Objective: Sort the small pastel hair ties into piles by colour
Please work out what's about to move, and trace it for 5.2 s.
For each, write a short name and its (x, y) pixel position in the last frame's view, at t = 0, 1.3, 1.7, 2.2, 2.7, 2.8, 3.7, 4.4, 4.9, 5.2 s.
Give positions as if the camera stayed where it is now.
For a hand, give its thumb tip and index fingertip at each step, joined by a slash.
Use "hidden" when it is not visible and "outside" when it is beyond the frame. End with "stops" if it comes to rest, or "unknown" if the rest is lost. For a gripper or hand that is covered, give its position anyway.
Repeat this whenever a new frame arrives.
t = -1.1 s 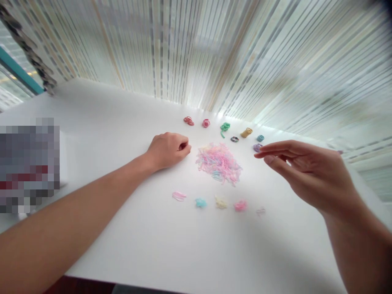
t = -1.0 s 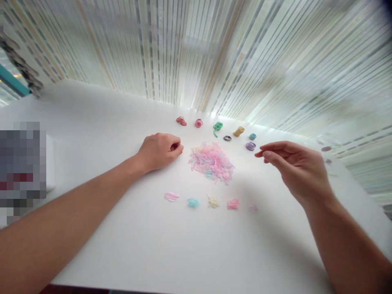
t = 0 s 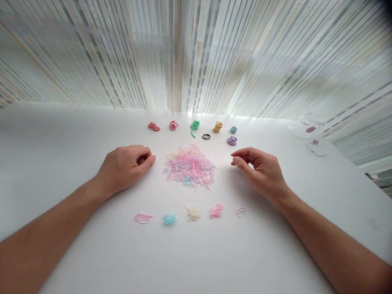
light pink hair tie: hidden (205, 184) (204, 185) (215, 180) (217, 179) (217, 179) (211, 197) (194, 198) (151, 207) (148, 213)
right hand: (234, 158)/(231, 158) (209, 187)/(214, 189) (210, 186)/(210, 191) (218, 179)/(219, 186) (217, 181)/(220, 187) (217, 180)/(219, 187) (217, 194)/(216, 204) (196, 195)/(200, 207) (157, 202)/(160, 214) (155, 205)/(158, 216)

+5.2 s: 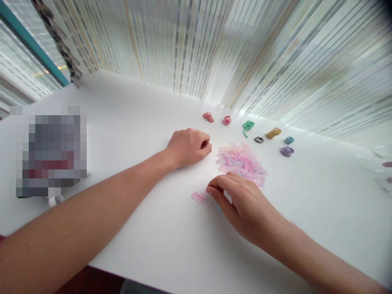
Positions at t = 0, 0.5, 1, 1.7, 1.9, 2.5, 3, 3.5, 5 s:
light blue hair tie: hidden hidden hidden hidden hidden hidden (259, 184) (263, 180) (282, 172)
right hand: (211, 187)/(211, 197) (212, 188)/(211, 199) (218, 196)/(202, 197) (334, 148)/(319, 139) (330, 157)/(317, 153) (275, 184)/(273, 189) (264, 184)/(263, 187) (267, 182)/(263, 186) (285, 172)/(289, 188)

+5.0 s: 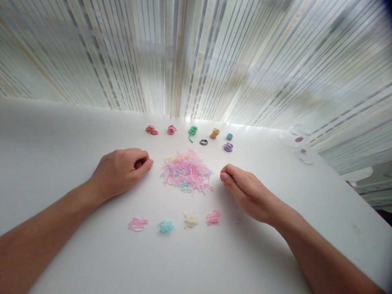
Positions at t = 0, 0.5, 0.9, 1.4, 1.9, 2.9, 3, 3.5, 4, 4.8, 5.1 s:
light blue hair tie: (220, 173) (207, 189) (187, 213) (165, 230) (164, 231) hidden hidden hidden hidden hidden hidden
right hand: (221, 173)/(228, 186) (210, 187)/(214, 197) (194, 211)/(194, 222) (174, 231)/(170, 236) (177, 233)/(170, 238) (240, 156)/(239, 162) (235, 158)/(235, 165) (229, 159)/(230, 166) (226, 161)/(228, 168) (215, 188)/(213, 188) (215, 188)/(213, 190)

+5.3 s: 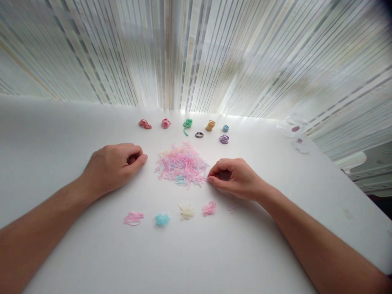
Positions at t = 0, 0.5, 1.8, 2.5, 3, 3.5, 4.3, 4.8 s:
lilac hair tie: (205, 180) (210, 174) (234, 206) stops
right hand: (211, 180)/(210, 182) (214, 177)/(214, 180) (243, 207)/(242, 211) (244, 204)/(244, 210) (244, 219)/(241, 222) (247, 210)/(248, 215) (244, 202)/(246, 207) (228, 179)/(225, 178)

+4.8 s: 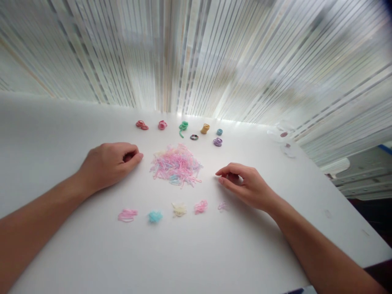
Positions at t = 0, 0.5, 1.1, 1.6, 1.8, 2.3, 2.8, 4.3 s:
lilac hair tie: hidden (198, 171) (198, 171) (200, 174) (202, 177) (209, 177) (216, 174) (225, 201)
right hand: (220, 179)/(217, 178) (206, 174)/(200, 173) (206, 175)/(199, 174) (209, 179)/(203, 177) (209, 179)/(205, 182) (214, 177)/(214, 182) (220, 172)/(222, 178) (231, 201)/(233, 204)

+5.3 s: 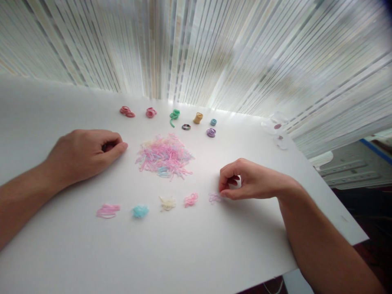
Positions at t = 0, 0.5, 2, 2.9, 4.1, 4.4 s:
pale translucent hair tie: hidden hidden (192, 158) (192, 158) (195, 157) (202, 162)
right hand: (226, 195)/(225, 198) (224, 198)/(223, 199) (213, 167)/(214, 169) (199, 162)/(198, 159) (201, 157)/(200, 160) (208, 160)/(206, 164)

